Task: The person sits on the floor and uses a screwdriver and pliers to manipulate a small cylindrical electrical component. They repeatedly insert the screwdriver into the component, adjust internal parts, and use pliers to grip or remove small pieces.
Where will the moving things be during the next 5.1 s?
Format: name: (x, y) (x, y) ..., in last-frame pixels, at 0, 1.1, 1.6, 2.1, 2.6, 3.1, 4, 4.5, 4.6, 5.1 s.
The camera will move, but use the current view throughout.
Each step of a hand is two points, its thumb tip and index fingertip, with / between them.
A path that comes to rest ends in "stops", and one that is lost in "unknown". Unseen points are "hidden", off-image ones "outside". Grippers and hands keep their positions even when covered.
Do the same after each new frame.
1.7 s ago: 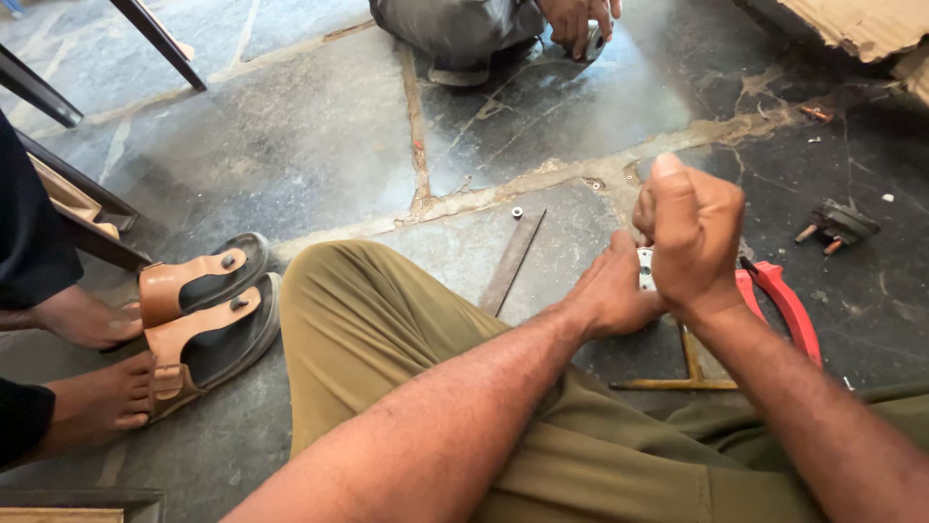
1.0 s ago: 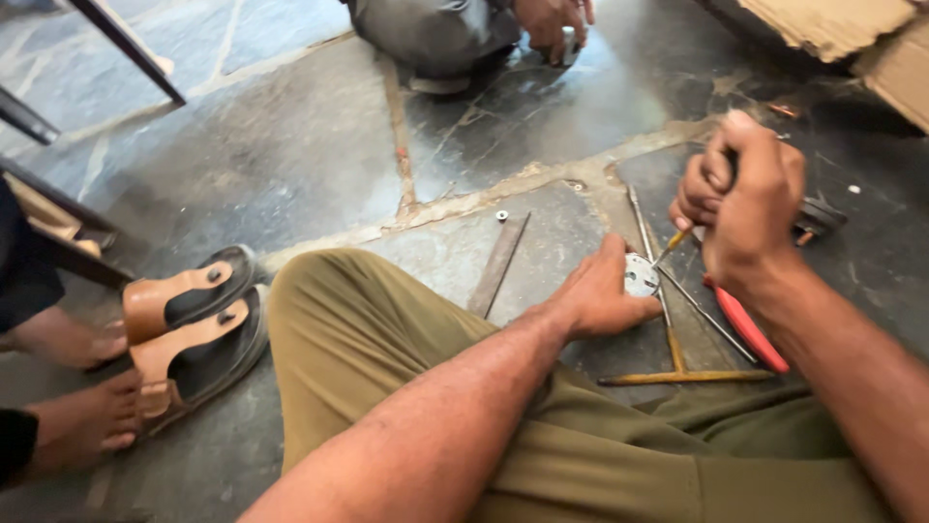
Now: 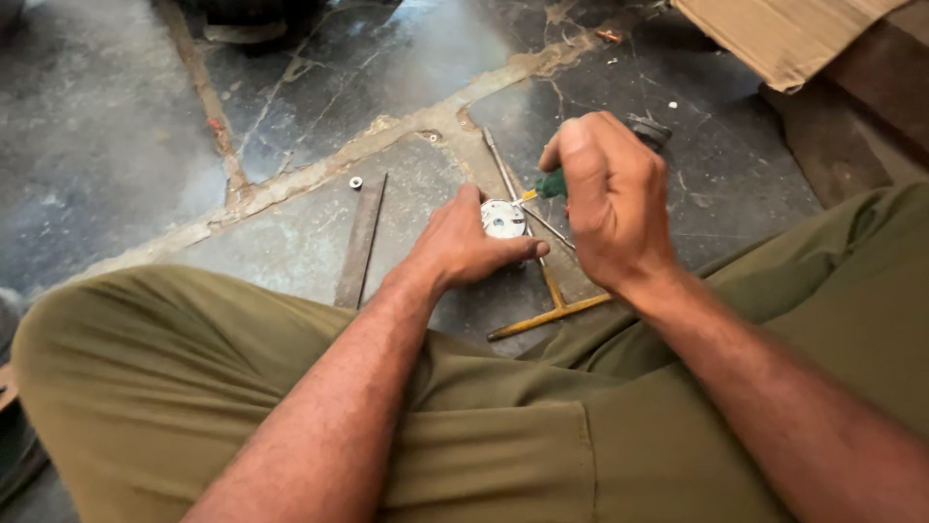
cylindrical electrical component: (502, 221) (518, 234) (518, 234) (518, 234) (501, 229) (494, 228) (494, 250) stops
green and yellow screwdriver: (549, 186) (637, 163) (637, 163) (637, 163) (637, 163) (637, 163) (637, 163) (637, 163) (637, 163) (595, 147)
thin metal punch: (549, 228) (549, 228) (574, 222) (541, 179) (610, 134) (559, 175) (566, 192) (547, 195) (545, 193) (551, 253)
left hand: (540, 252)/(478, 200) (436, 306)/(423, 229) (460, 257)/(454, 205) (501, 277)/(483, 192) (521, 268)/(477, 209) (520, 267)/(492, 189) (515, 246)/(489, 174) (511, 241)/(480, 180) (507, 241)/(479, 180) (492, 213)/(492, 174)
right hand: (574, 124)/(559, 161) (580, 247)/(589, 225) (596, 254)/(613, 240) (558, 183)/(565, 186) (604, 105)/(603, 120) (546, 157)/(555, 168) (563, 174)/(568, 184) (544, 185)/(545, 177) (541, 188)/(545, 178) (606, 175)/(631, 188)

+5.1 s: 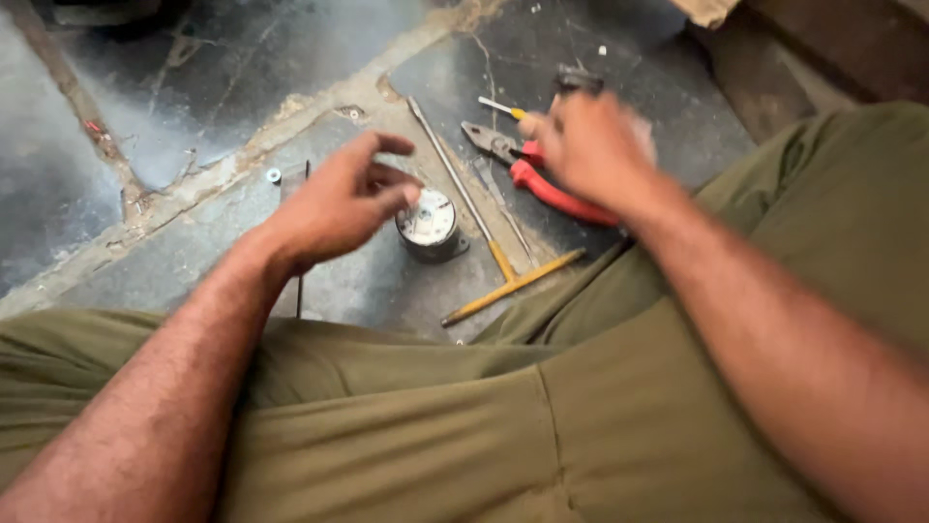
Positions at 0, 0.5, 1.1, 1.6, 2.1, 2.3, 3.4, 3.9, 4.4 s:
cylindrical electrical component: (430, 224) (430, 224) (419, 226) (410, 248) (409, 238) stops
green and yellow screwdriver: (515, 113) (506, 103) (446, 196) (388, 190) (365, 135) (364, 128) (368, 138) (375, 133) (366, 136)
red-handled pliers: (534, 173) (534, 173) (534, 173) (534, 173) (507, 172) (522, 179) hidden hidden (492, 162)
left hand: (410, 194)/(408, 153) (372, 180)/(371, 148) (409, 235)/(396, 194) (422, 227)/(425, 175) (408, 177)/(408, 189) (413, 169)/(418, 186) (411, 180)/(424, 186) stops
right hand: (530, 142)/(558, 152) (521, 117)/(523, 76) (435, 207)/(457, 187) (369, 160)/(402, 133) (506, 240)/(498, 144) (512, 205)/(520, 161) unknown

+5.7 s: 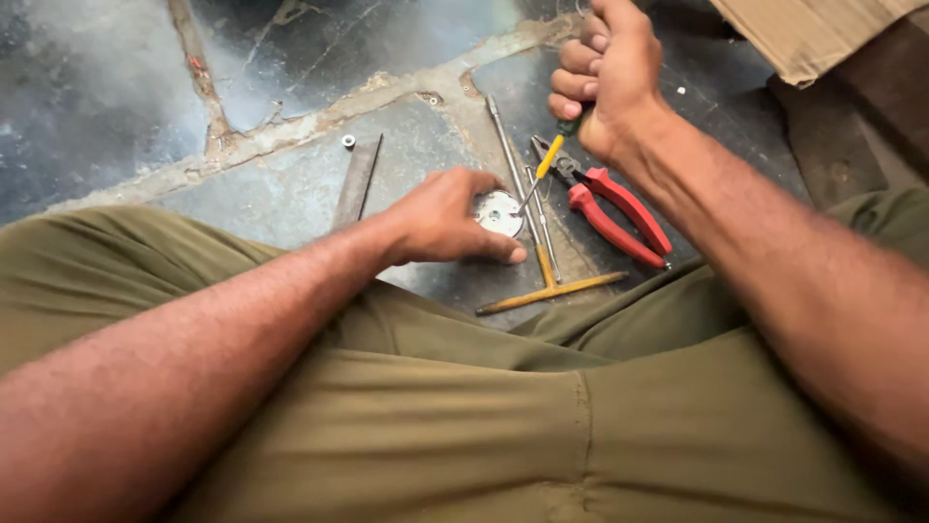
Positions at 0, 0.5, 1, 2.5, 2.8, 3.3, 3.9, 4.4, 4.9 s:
cylindrical electrical component: (498, 216) (502, 220) (501, 218) (519, 226) (525, 225) (521, 233) (500, 198) (502, 196) (497, 204)
green and yellow screwdriver: (553, 148) (529, 154) (518, 166) (568, 161) (547, 107) (622, 140) (653, 141) (619, 185) (619, 185)
left hand: (513, 260)/(506, 203) (518, 263)/(503, 215) (515, 258)/(493, 218) (526, 264)/(516, 209) (546, 263)/(524, 211) (522, 283)/(513, 208) (489, 229)/(488, 179) (494, 228)/(490, 180) (482, 226)/(482, 182)
right hand: outside/(604, 39) (561, 6)/(577, 80) (524, 41)/(534, 132) (665, 16)/(662, 76) (637, 47)/(632, 110) (747, 29)/(717, 91) (607, 153)/(612, 118) (516, 249)/(528, 220) (533, 248)/(534, 228)

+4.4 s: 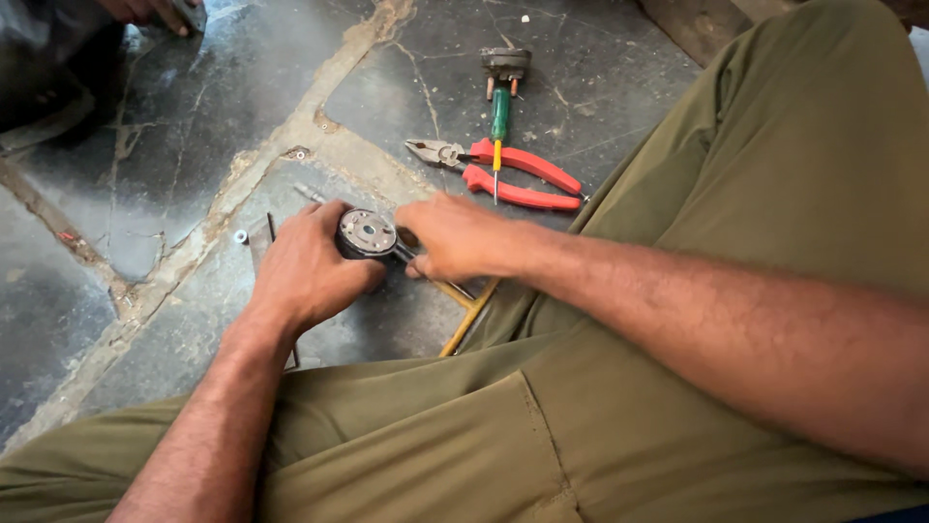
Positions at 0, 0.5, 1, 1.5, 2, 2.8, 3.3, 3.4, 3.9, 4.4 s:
cylindrical electrical component: (366, 235) (370, 242) (363, 241) (357, 237) (345, 258) (334, 262) (343, 262) (344, 259) (342, 252) (360, 240)
thin metal punch: (450, 222) (450, 222) (450, 222) hidden hidden (387, 207) (383, 158) (377, 147) (367, 145) (369, 174)
left hand: (377, 268)/(354, 221) (368, 269)/(351, 224) (367, 266)/(345, 230) (373, 262)/(336, 211) (379, 268)/(320, 243) (375, 267)/(316, 243) (382, 268)/(324, 245) (383, 269)/(324, 244) (382, 246)/(325, 217) (402, 240)/(351, 194)
right hand: (417, 269)/(416, 233) (433, 257)/(426, 238) (425, 253)/(421, 234) (432, 244)/(420, 216) (402, 251)/(400, 211) (413, 231)/(400, 201) (379, 176)/(383, 170) (367, 161)/(373, 157) (348, 116)/(336, 27) (358, 144)/(338, 108)

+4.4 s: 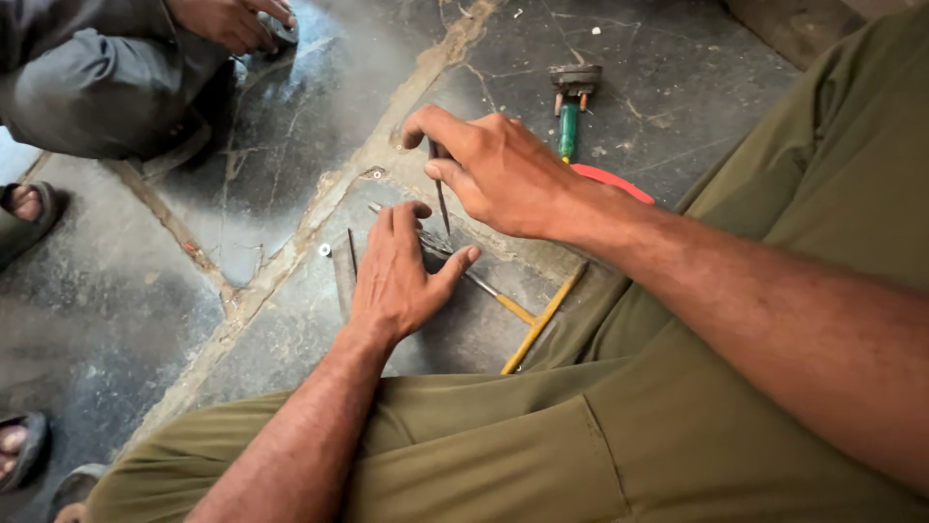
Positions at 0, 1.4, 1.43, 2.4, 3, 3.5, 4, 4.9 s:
red-handled pliers: (605, 182) (548, 196) (539, 186) hidden (474, 134) (456, 155) (470, 141) (491, 123)
thin metal punch: (440, 192) (402, 193) (403, 193) (406, 198) (385, 191) (402, 201) (417, 209) (385, 182)
left hand: (473, 253)/(423, 210) (428, 219)/(425, 223) (429, 220)/(426, 225) (429, 224)/(418, 229) (418, 219)/(416, 224) (430, 231)/(424, 230) (437, 235)/(431, 235) (415, 208)/(410, 215)
right hand: (430, 167)/(411, 135) (497, 176)/(518, 150) (485, 155)/(502, 138) unknown

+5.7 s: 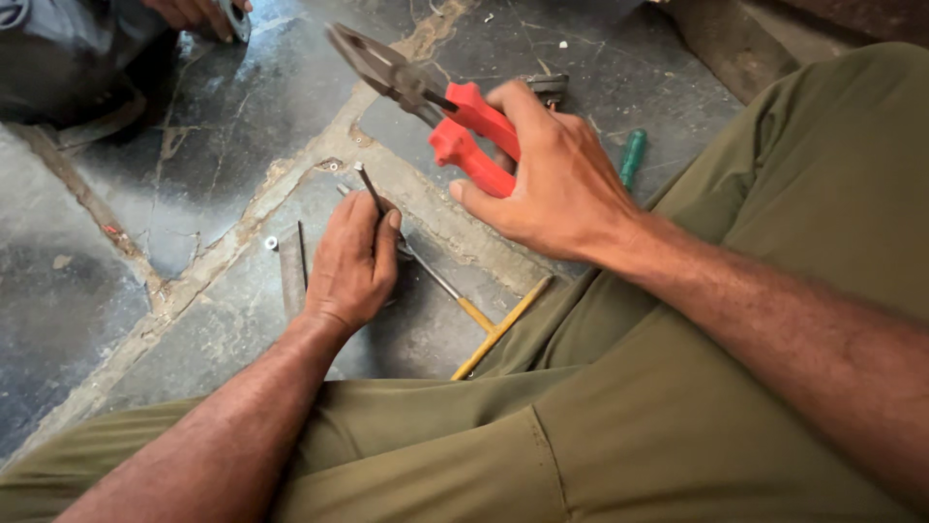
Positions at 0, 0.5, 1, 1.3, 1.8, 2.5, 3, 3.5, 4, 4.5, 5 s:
cylindrical electrical component: (402, 253) (399, 249) (397, 246) (398, 247) (394, 247) (387, 246) (392, 251) (389, 256) (387, 260) (363, 233) (316, 221)
red-handled pliers: (447, 121) (449, 108) (451, 96) (464, 116) (399, 120) (459, 137) (428, 159) (451, 138) (472, 119) (483, 198) (469, 287)
thin metal punch: (372, 192) (379, 192) (345, 181) (357, 182) (368, 190) (335, 178) (353, 187) (360, 191) (345, 192) (298, 167) (199, 167)
left hand: (392, 217)/(385, 218) (397, 217)/(388, 218) (381, 205)/(377, 209) (386, 207)/(380, 213) (388, 216)/(381, 220) (367, 203)/(369, 212) (378, 210)/(370, 218) (381, 215)/(372, 223) (371, 208)/(365, 214) (324, 174)/(329, 186) (203, 156)/(258, 155)
right hand: (457, 189)/(484, 115) (446, 192)/(470, 136) (487, 170)/(504, 117) (489, 184)/(510, 129) (412, 157)/(440, 99) (468, 202)/(493, 140) (451, 221)/(466, 151) (440, 204)/(451, 148) (476, 188)/(504, 127) (493, 226)/(512, 180) (415, 255)/(411, 180)

